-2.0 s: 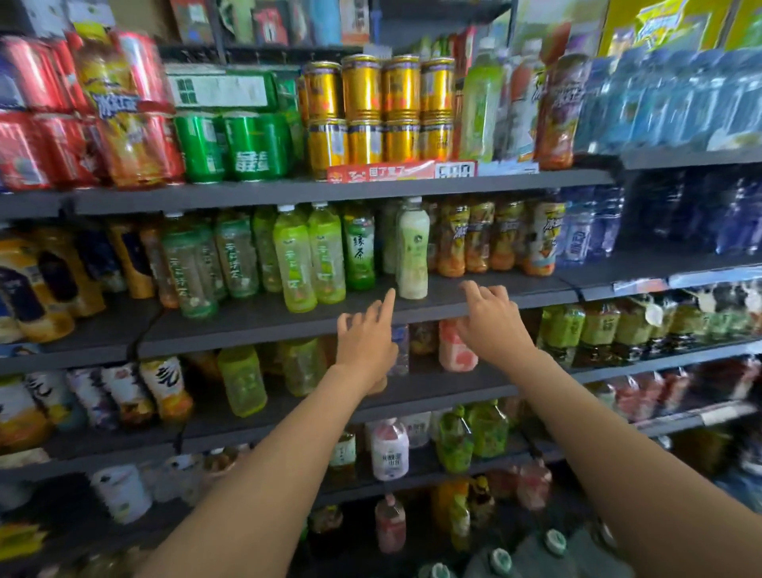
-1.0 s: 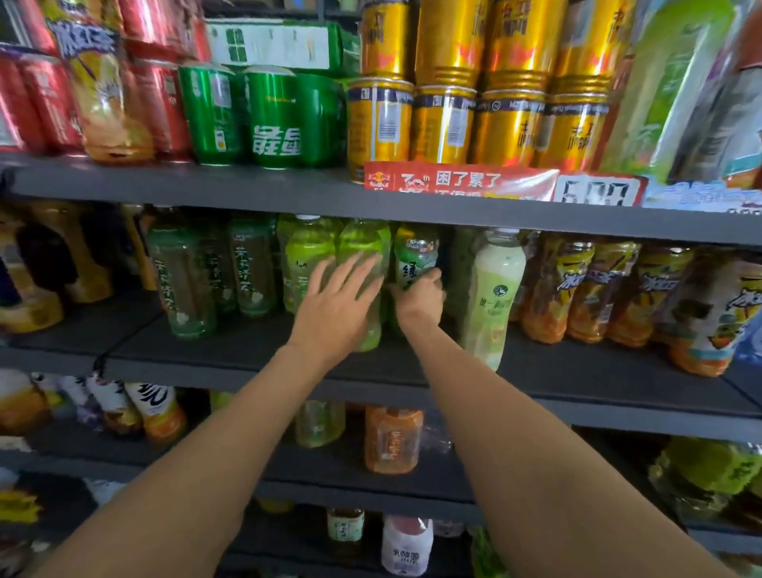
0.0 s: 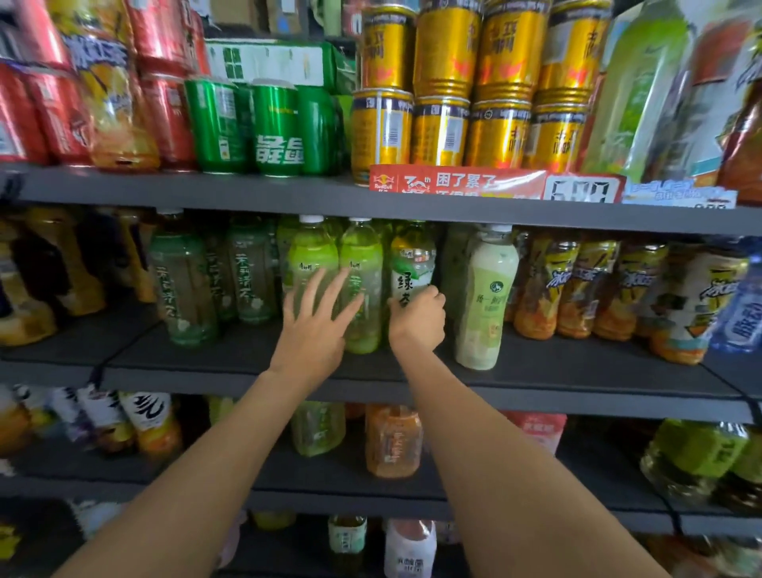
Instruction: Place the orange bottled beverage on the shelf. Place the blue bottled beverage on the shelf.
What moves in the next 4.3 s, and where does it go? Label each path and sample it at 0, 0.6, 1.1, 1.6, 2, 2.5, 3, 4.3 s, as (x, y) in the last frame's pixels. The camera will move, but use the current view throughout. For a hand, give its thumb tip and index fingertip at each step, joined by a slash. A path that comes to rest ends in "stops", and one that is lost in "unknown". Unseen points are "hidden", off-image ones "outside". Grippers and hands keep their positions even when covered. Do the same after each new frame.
left hand: (322, 349)/(346, 301) (317, 339)/(317, 294) (333, 347)/(339, 298) (348, 363)/(362, 334) (525, 345)/(534, 316) (726, 347)/(716, 322) outside outside
right hand: (393, 297)/(424, 293) (357, 325)/(385, 313) (407, 331)/(413, 315) (402, 338)/(399, 326) (597, 319)/(589, 322) outside (761, 303)/outside outside

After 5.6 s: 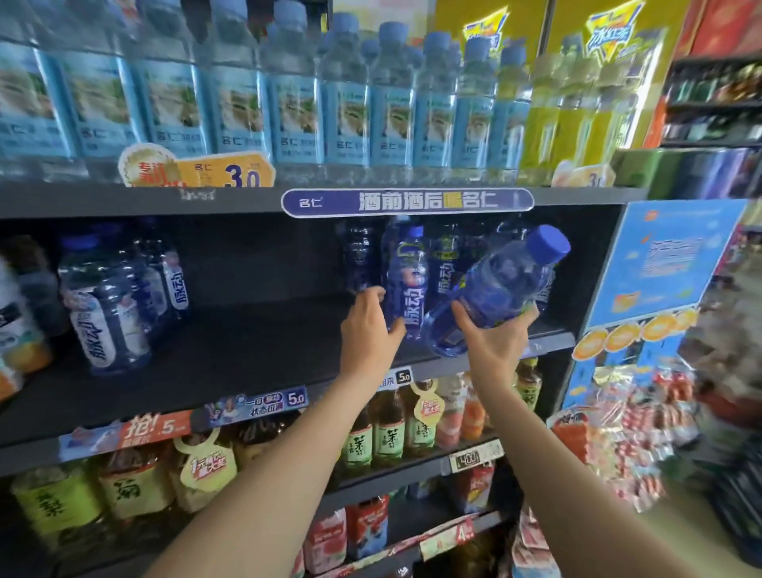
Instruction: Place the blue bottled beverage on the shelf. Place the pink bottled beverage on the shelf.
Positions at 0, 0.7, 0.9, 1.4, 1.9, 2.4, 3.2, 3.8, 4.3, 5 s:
large blue drink bottle: (494, 290) (454, 276) (449, 276) (453, 291) (453, 291) (453, 291) (453, 291) (453, 291) hidden hidden
small blue drink bottle: (408, 284) (408, 284) (408, 284) (409, 276) (360, 287) (122, 322) (109, 315) (63, 321) (70, 348) (70, 348)
left hand: (401, 316)/(383, 290) (428, 304)/(405, 283) (421, 309)/(395, 291) (400, 309)/(383, 288) (342, 337)/(320, 288) (92, 381)/(50, 317) (44, 398)/(18, 326) outside outside outside
right hand: (453, 301)/(513, 293) (442, 282)/(490, 261) (440, 279)/(482, 258) (401, 295)/(435, 259) (343, 313)/(384, 275) (63, 365)/(138, 297) (57, 385)/(111, 340) outside outside outside

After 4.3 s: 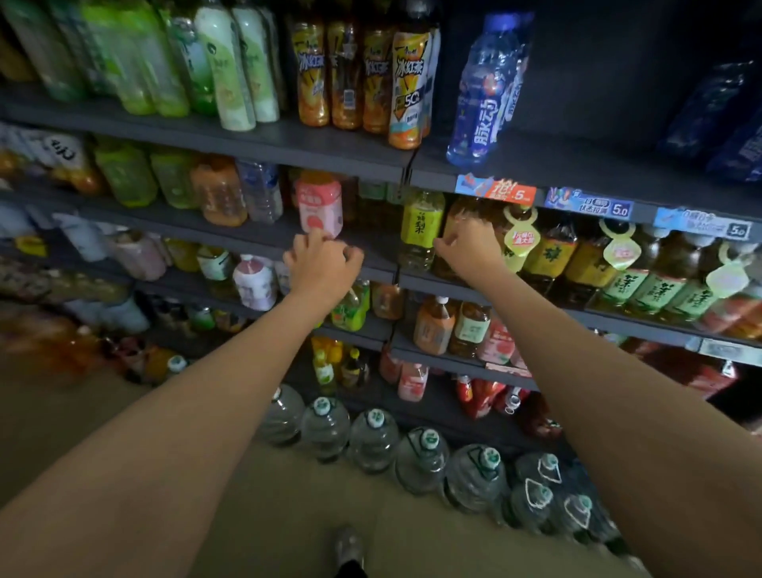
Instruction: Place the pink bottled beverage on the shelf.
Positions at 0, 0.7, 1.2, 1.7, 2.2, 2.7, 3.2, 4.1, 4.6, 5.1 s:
orange drink bottle with white cap: (433, 324) (433, 324) (433, 324) (428, 323) (381, 311) (385, 305) (384, 314) stops
left hand: (351, 247)/(346, 250) (315, 321)/(325, 268) (390, 338)/(399, 302) (394, 331)/(395, 301) (371, 323)/(372, 299) (376, 318)/(373, 296) (329, 316)/(330, 307) (290, 314)/(293, 297) unknown
right hand: (435, 238)/(441, 251) (333, 341)/(361, 294) (416, 326)/(444, 308) (432, 302)/(445, 303) (379, 290)/(392, 286) (367, 300)/(396, 309) (355, 315)/(372, 331) (299, 285)/(312, 269) (291, 282)/(305, 275) (308, 287)/(321, 282)

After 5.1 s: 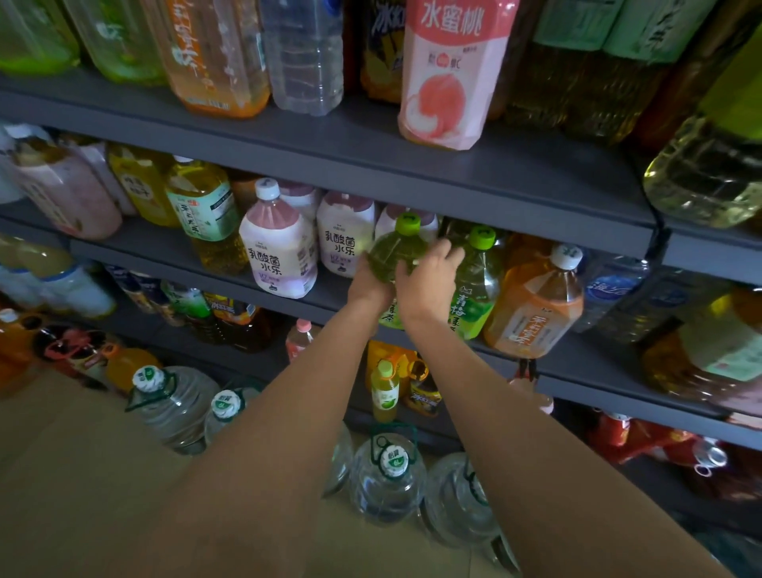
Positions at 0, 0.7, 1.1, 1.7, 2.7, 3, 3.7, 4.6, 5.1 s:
left hand: (402, 268)/(376, 255) (421, 285)/(365, 264) (340, 289)/(291, 264) (184, 268)/(159, 234) (200, 258)/(204, 225) (165, 271)/(176, 235) outside outside (195, 299)/(212, 243)
right hand: (404, 257)/(429, 247) (446, 282)/(486, 304) (376, 284)/(395, 305) (217, 232)/(287, 237) (245, 249)/(300, 247) (235, 250)/(283, 263) outside (38, 216)/(35, 217) (250, 266)/(312, 292)

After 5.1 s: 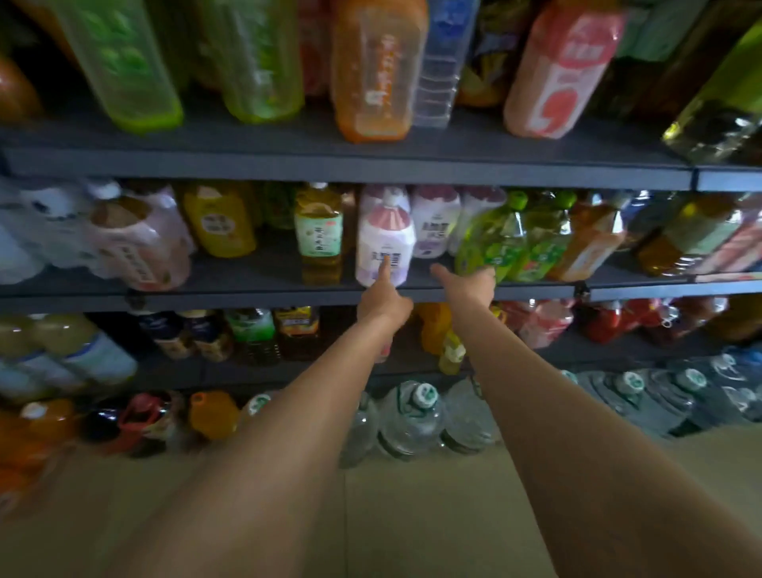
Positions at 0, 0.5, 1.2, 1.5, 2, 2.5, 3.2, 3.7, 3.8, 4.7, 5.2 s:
large green plum tea bottle with green cap: (493, 241) (493, 237) (445, 280) (327, 290) (258, 243) (267, 226) (276, 220) (277, 214) (277, 214) (274, 220) (274, 220)
left hand: (405, 299)/(385, 253) (457, 293)/(437, 251) (428, 314)/(386, 271) (317, 322)/(266, 283) (224, 285)/(236, 260) (234, 244)/(243, 234) (248, 275)/(270, 228) (252, 267)/(263, 220) (252, 272)/(261, 223) (499, 290)/(523, 248) (516, 266)/(546, 236)
right hand: (430, 261)/(470, 270) (473, 239)/(530, 223) (418, 278)/(480, 275) (292, 294)/(364, 277) (222, 255)/(293, 240) (244, 241)/(293, 230) (263, 290)/(283, 241) (255, 285)/(274, 235) (258, 283)/(274, 239) (537, 274)/(552, 260) (544, 279)/(540, 256)

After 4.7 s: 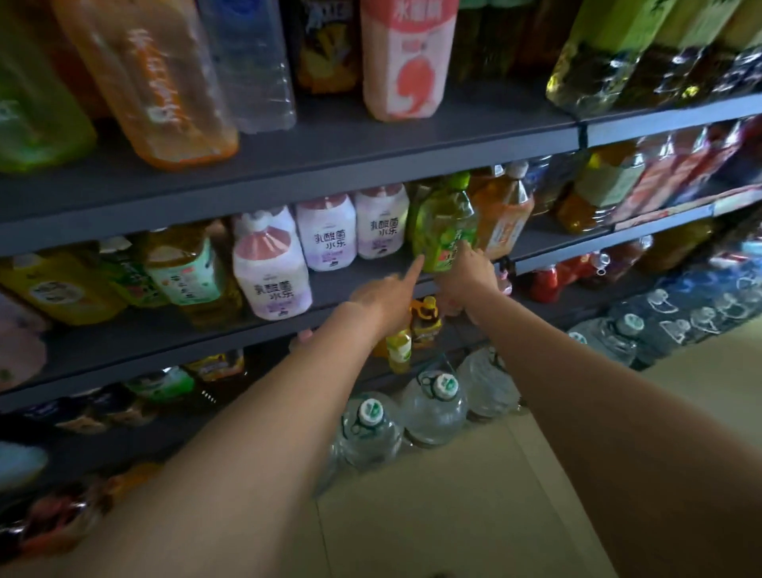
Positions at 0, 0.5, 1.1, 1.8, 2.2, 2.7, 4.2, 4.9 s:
pink peach drink bottle with pink cap: (302, 341) (302, 341) (302, 341) (302, 341) (302, 341) (301, 366) outside outside
left hand: (400, 304)/(418, 249) (422, 265)/(449, 224) (369, 341)/(365, 285) (167, 477)/(177, 436) (117, 482)/(129, 408) (254, 398)/(261, 357) outside outside
right hand: (441, 272)/(458, 251) (457, 271)/(451, 244) (457, 321)/(455, 267) (241, 399)/(225, 353) (181, 455)/(172, 405) (294, 368)/(285, 332) outside outside

